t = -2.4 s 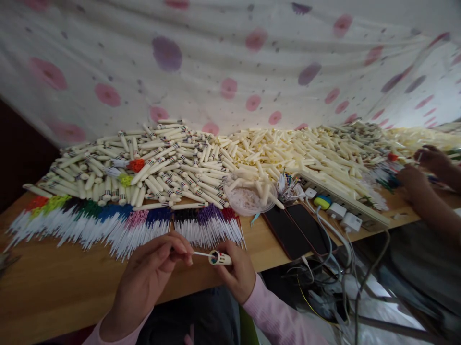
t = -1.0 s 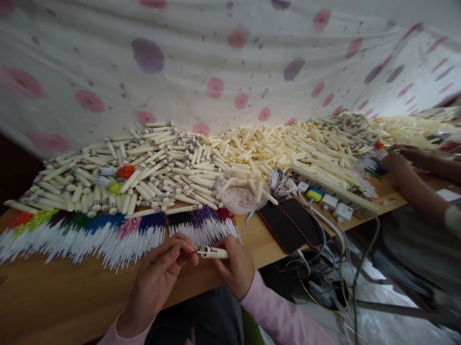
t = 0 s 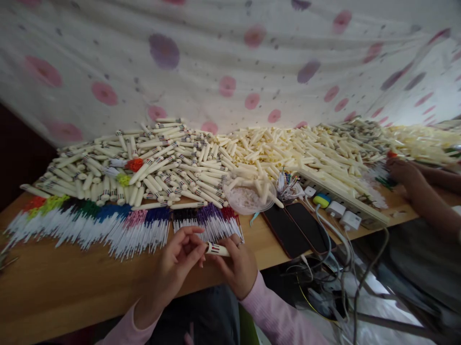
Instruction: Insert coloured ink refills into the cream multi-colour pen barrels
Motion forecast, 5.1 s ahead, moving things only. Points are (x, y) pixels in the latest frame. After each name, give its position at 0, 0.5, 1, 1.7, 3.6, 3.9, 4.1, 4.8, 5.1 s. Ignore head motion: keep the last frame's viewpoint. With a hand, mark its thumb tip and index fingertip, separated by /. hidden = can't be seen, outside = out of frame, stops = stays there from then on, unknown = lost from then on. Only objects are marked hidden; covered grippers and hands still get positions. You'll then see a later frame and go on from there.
cream multi-colour pen barrel: (220, 250) (218, 251) (218, 253) (218, 250) hidden hidden (235, 254) (226, 265) (227, 267)
yellow-tipped ink refill: hidden hidden hidden hidden hidden hidden (132, 217) (209, 244) (209, 248)
left hand: (206, 242)/(203, 233) (204, 245)/(197, 224) (202, 248)/(201, 229) (202, 250)/(204, 252) (52, 207)/(45, 206) (58, 190)/(56, 194) (120, 198)/(124, 201) (209, 235)/(204, 237) (202, 233)/(208, 237)

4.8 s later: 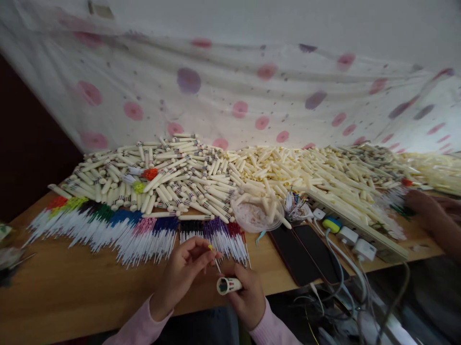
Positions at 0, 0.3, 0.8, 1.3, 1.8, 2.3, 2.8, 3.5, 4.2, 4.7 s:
cream multi-colour pen barrel: (230, 285) (232, 286) (232, 289) (228, 268) (226, 273) (223, 274) (222, 274) stops
yellow-tipped ink refill: (215, 260) (216, 263) (212, 265) (189, 264) (196, 254) (198, 254) (197, 253) (200, 258) (202, 257) (206, 261)
left hand: (217, 250)/(211, 251) (210, 247)/(216, 252) (207, 249)/(213, 257) (164, 253)/(174, 256) (178, 242)/(184, 244) (188, 242)/(193, 247) (188, 241)/(192, 244) (193, 244)/(197, 248) (197, 246)/(200, 251) (207, 253)/(207, 253)
right hand: (223, 278)/(221, 284) (223, 279)/(221, 285) (222, 279)/(219, 285) (223, 275)/(217, 261) (221, 280)/(215, 265) (220, 282)/(211, 269) (220, 282)/(210, 264) (219, 279)/(211, 257) stops

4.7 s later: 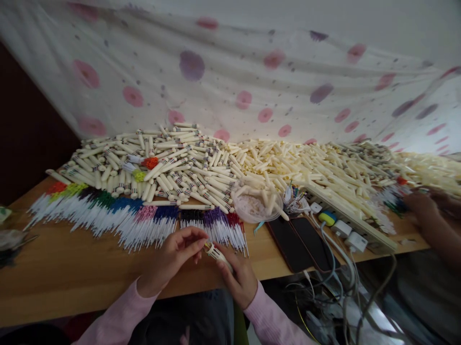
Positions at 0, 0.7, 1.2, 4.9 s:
cream multi-colour pen barrel: (220, 257) (219, 257) (218, 259) (230, 259)
left hand: (209, 239)/(208, 239) (209, 243)/(206, 237) (207, 249)/(205, 232) (200, 227)/(202, 219)
right hand: (218, 264)/(211, 244) (218, 263)/(211, 245) (217, 265)/(209, 247) (219, 260)/(218, 252)

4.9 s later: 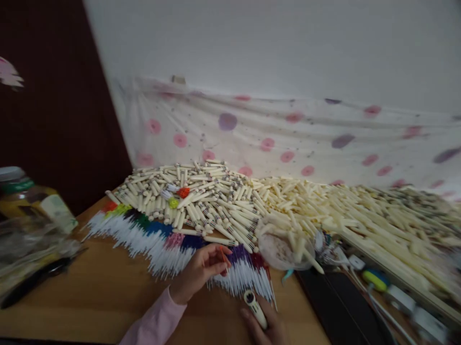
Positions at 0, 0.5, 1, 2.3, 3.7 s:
cream multi-colour pen barrel: (256, 310) (263, 309) (258, 312) (251, 302) (253, 301)
orange-tipped ink refill: (226, 267) (243, 281) (246, 290) (239, 275) (240, 282)
left hand: (229, 263)/(230, 255) (248, 284)/(250, 281) (244, 274)/(250, 279) (224, 250)/(232, 263) (238, 273)/(236, 268)
right hand: (245, 308)/(242, 298) (251, 305)/(255, 327) (253, 313)/(246, 316) (248, 305)/(244, 305) (248, 304)/(245, 302)

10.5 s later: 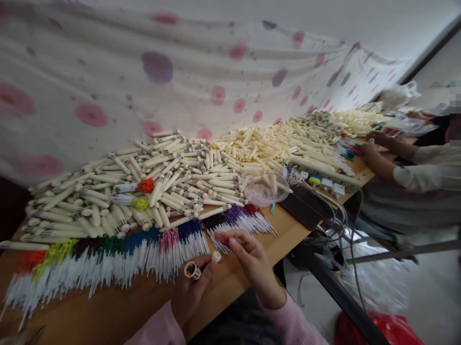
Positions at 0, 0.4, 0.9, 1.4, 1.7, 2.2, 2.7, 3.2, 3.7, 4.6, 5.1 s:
cream multi-colour pen barrel: (193, 271) (190, 271) (189, 271) (192, 275) (196, 275) (202, 273) (203, 271) (207, 272) (206, 269) (208, 276) (207, 276)
small cream pen cap: (216, 257) (214, 258) (211, 258) (216, 264) (218, 265) (222, 267) (222, 268) (224, 270) (225, 271) (227, 273) (227, 286)
left hand: (216, 261)/(219, 268) (211, 261)/(211, 283) (210, 261)/(214, 275) (213, 269)/(217, 272) (216, 269)/(219, 279) (219, 269)/(218, 283) (220, 269)/(219, 283) (221, 270)/(217, 288) (221, 273)/(219, 279) (223, 275)/(209, 298) (227, 286)/(223, 313)
right hand: (230, 239)/(223, 236) (216, 248)/(214, 247) (215, 253)/(212, 252) (220, 259)/(223, 268) (219, 258)/(231, 273) (225, 260)/(232, 275) (225, 261)/(232, 277) (227, 267)/(234, 284) (229, 266)/(238, 284) (230, 267)/(239, 287) (234, 282)/(236, 294)

